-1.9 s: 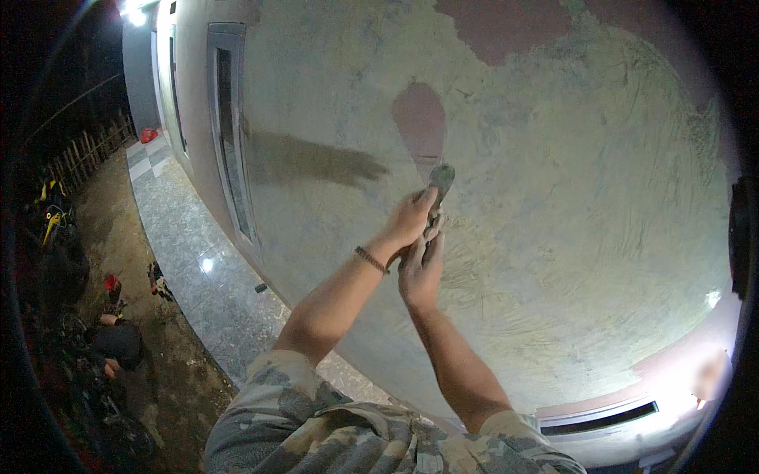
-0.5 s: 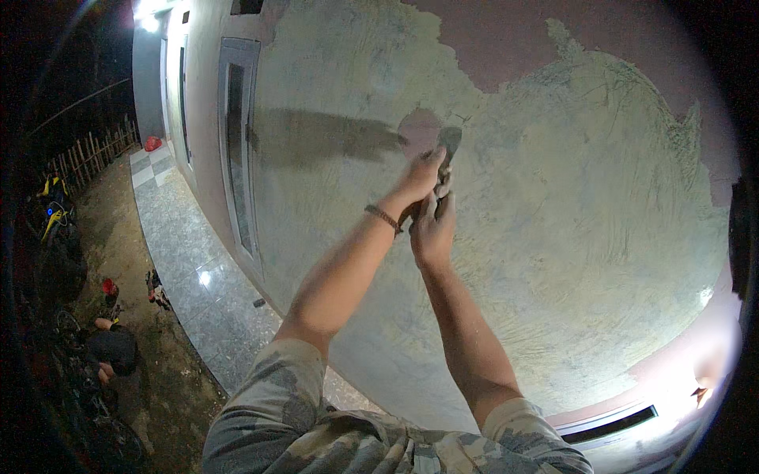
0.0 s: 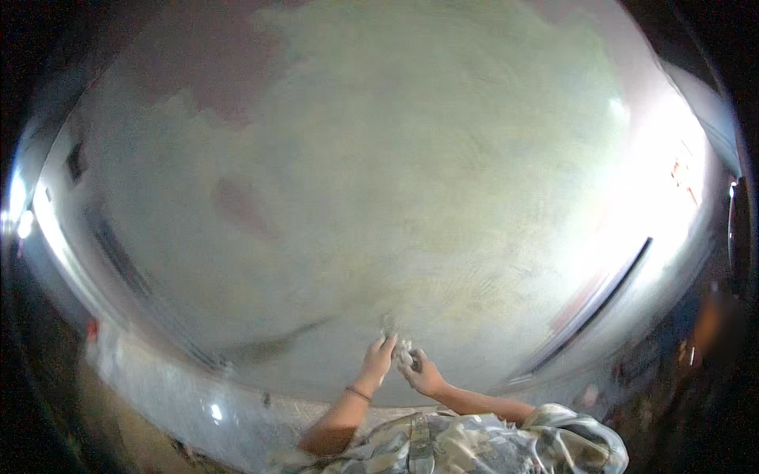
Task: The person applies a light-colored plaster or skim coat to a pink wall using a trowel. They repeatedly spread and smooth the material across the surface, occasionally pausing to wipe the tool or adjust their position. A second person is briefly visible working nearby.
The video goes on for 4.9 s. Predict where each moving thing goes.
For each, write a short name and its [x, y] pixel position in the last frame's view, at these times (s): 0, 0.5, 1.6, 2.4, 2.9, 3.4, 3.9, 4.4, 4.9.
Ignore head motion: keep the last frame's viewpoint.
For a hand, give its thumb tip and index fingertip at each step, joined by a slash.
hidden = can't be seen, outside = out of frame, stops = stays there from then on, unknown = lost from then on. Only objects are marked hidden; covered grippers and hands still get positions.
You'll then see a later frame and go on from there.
metal putty knife: [390, 333] [540, 293] [568, 271] [584, 249] [584, 235] [593, 229] [599, 226] [605, 200] [612, 194]
left hand: [391, 330]/[400, 337] [495, 217]/[500, 189] [543, 89]/[555, 56] [540, 91]/[551, 55] [541, 92]/[557, 58] [546, 98]/[560, 62] stops
right hand: [398, 363]/[407, 346] [531, 325]/[542, 310] [560, 296]/[572, 283] [577, 269]/[588, 254] [576, 270]/[588, 253] [586, 258]/[596, 242] [595, 247]/[604, 234] [601, 233]/[605, 220] [610, 218]/[612, 206]

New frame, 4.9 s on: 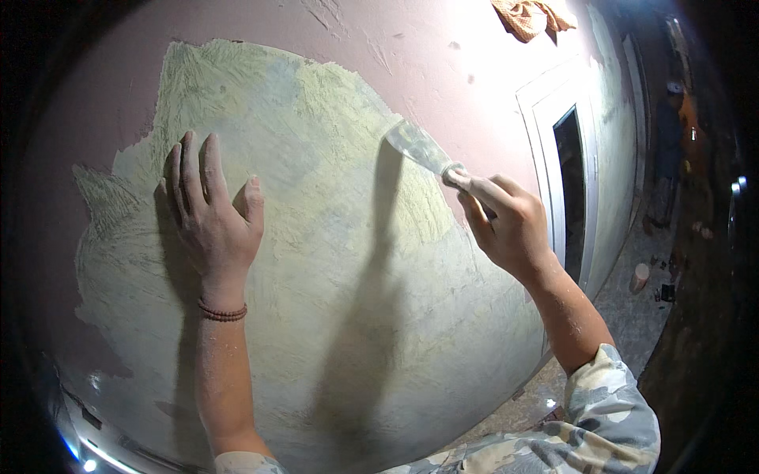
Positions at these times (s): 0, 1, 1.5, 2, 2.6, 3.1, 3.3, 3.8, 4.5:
metal putty knife: [438, 162] [417, 111] [415, 99] [365, 69] [383, 78] [320, 47] [368, 66] [342, 50] [322, 43]
left hand: [245, 178]/[212, 133] [252, 178]/[214, 133] [255, 175]/[215, 132] [258, 174]/[217, 131] [261, 172]/[219, 130] [258, 171]/[220, 128] [256, 174]/[222, 136] [260, 173]/[223, 134] [262, 173]/[227, 137]
right hand: [460, 193]/[449, 177] [458, 145]/[442, 132] [443, 116]/[426, 103] [420, 95]/[400, 78] [414, 91]/[395, 75] [382, 65]/[362, 50] [395, 69]/[378, 54] [398, 65]/[379, 48] [375, 54]/[356, 41]

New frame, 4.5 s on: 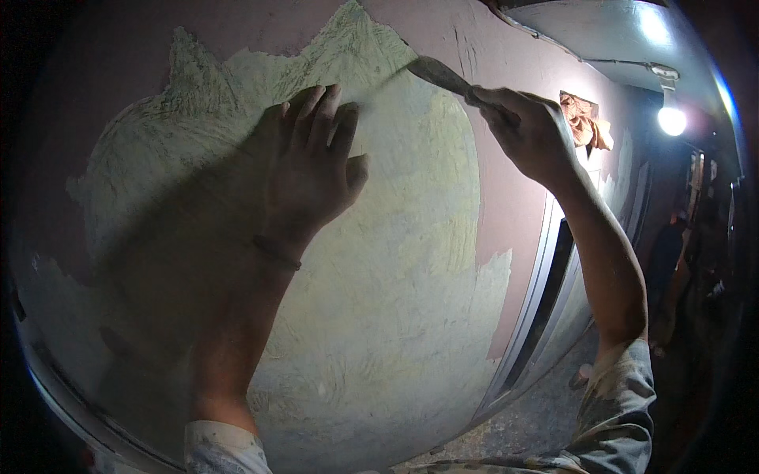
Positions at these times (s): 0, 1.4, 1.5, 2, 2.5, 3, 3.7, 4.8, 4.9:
metal putty knife: [457, 85] [417, 56] [399, 37] [376, 15] [381, 27] [268, 21] hidden hidden hidden
left hand: [353, 152]/[350, 106] [361, 155]/[355, 109] [361, 155]/[354, 108] [339, 166]/[332, 118] [294, 194]/[281, 154] unknown
right hand: [488, 116]/[480, 99] [439, 64]/[434, 57] [429, 56]/[422, 40] [400, 37]/[397, 25] [407, 37]/[399, 28] [293, 48]/[296, 13] [269, 67]/[281, 28] [161, 270]/[122, 236] [167, 266]/[120, 238]

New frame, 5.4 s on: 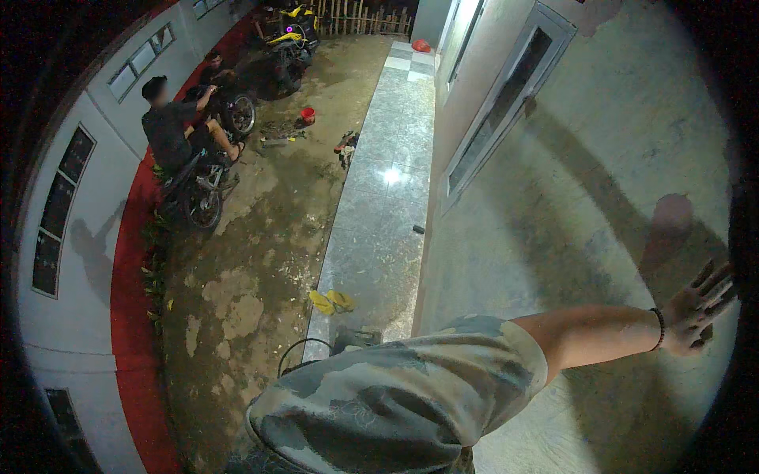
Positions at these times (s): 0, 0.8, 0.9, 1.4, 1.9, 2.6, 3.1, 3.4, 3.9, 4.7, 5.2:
left hand: [707, 336]/[728, 288] [700, 338]/[727, 294] [699, 333]/[727, 287] [696, 311]/[720, 276] [695, 321]/[724, 299] unknown

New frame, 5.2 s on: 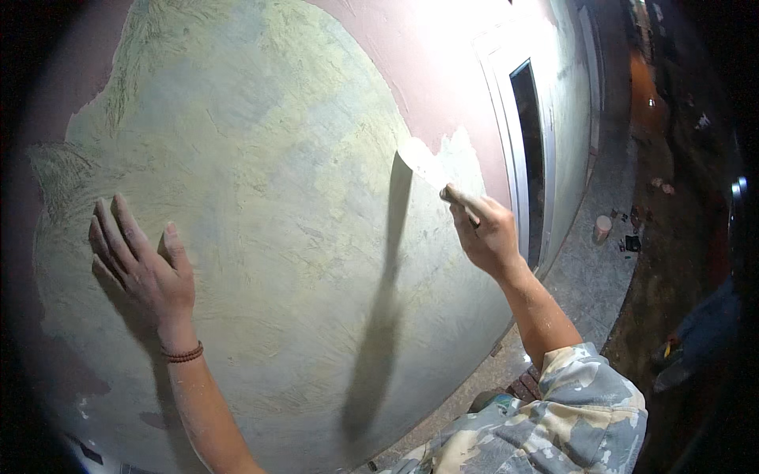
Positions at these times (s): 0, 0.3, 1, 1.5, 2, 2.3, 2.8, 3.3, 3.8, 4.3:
metal putty knife: [435, 178] [433, 172] [421, 142] [418, 131] [395, 77] [405, 101] [397, 74] [399, 81] [376, 40] [373, 42]
left hand: [164, 222]/[116, 192] [169, 221]/[122, 187] [171, 220]/[122, 187] [172, 218]/[124, 186] [173, 217]/[125, 184] [173, 218]/[128, 186] stops
right hand: [452, 192]/[440, 176] [445, 184]/[435, 170] [440, 166]/[429, 150] [435, 146]/[426, 132] [423, 110]/[413, 95] [425, 121]/[417, 102] [430, 107]/[417, 95] [420, 88]/[406, 77] [411, 65]/[395, 49] [403, 58]/[387, 46]

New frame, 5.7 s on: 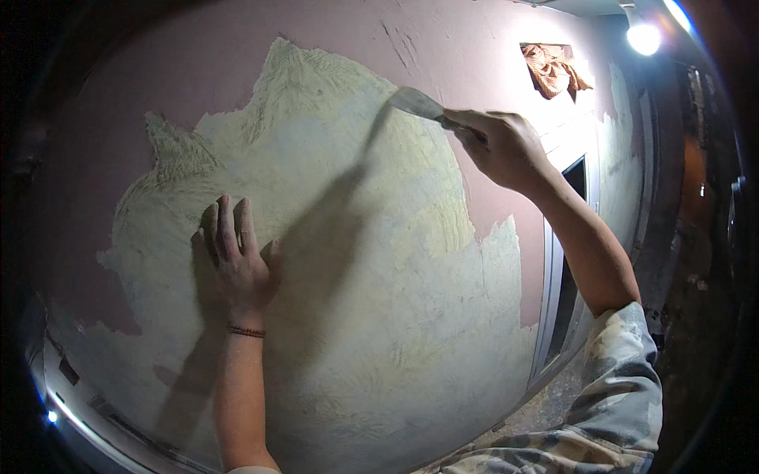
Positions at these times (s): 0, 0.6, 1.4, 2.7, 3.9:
metal putty knife: [433, 111] [404, 84] [418, 100] [395, 85] [286, 67]
left hand: [280, 236]/[242, 198] [280, 234]/[243, 199] [276, 233]/[244, 200] [272, 241]/[243, 202] [286, 55]/[280, 73]
right hand: [458, 129]/[447, 114] [437, 107]/[426, 94] [433, 102]/[419, 94] [415, 89]/[401, 84] [307, 102]/[303, 83]

